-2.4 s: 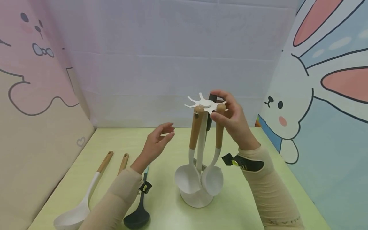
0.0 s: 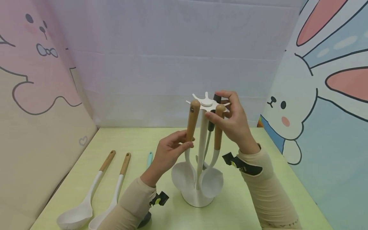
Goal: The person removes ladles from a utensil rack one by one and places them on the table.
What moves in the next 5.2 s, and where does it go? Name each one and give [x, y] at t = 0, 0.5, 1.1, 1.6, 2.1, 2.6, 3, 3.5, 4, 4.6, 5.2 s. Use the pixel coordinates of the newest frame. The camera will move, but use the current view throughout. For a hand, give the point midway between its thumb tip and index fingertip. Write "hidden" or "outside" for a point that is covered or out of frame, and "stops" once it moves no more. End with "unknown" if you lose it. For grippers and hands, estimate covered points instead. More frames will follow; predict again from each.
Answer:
white ladle with wooden handle: [187, 151] [184, 152] [177, 155] [174, 163] [172, 172] [171, 179] [171, 181] [170, 181] [170, 182] [170, 185] [170, 186]
left hand: [192, 138] [188, 141] [180, 143] [178, 147] [176, 152] [175, 157] [174, 159] [172, 159] [172, 162] [172, 167] [172, 169]

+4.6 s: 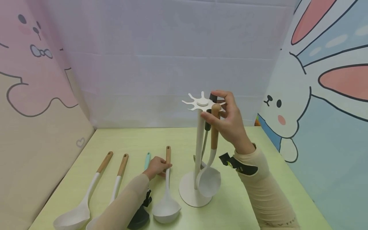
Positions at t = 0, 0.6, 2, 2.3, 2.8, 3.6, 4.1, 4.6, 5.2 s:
white ladle with wooden handle: [213, 153] [213, 153] [213, 153] [213, 153] [210, 153] [210, 153] [208, 154] [205, 154] [204, 154]
left hand: [169, 167] [170, 169] [180, 101] [196, 101] [199, 101] [200, 103] [197, 102] stops
right hand: [207, 103] [207, 103] [222, 135] [212, 149] [203, 160] [204, 162] [201, 164] [199, 165] [198, 164]

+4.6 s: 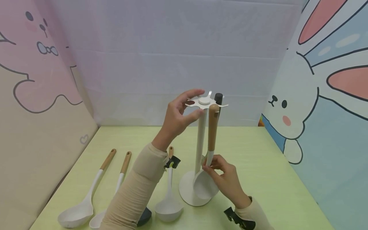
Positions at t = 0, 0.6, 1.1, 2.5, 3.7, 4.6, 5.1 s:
white ladle with wooden handle: [210, 155] [210, 154] [210, 153] [238, 157] [226, 178] [226, 181] [227, 181]
right hand: [204, 165] [202, 164] [203, 163] [231, 164] [223, 178] [221, 181] [225, 180]

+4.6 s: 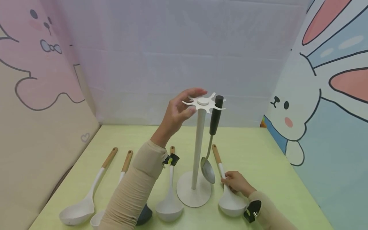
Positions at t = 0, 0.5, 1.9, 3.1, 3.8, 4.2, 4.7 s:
steel ladle with black handle: [211, 140] [211, 140] [212, 141] [214, 140] [226, 137] [237, 136] [251, 137]
right hand: [221, 181] [225, 180] [202, 153] [206, 152] [217, 149] [227, 148] [243, 148]

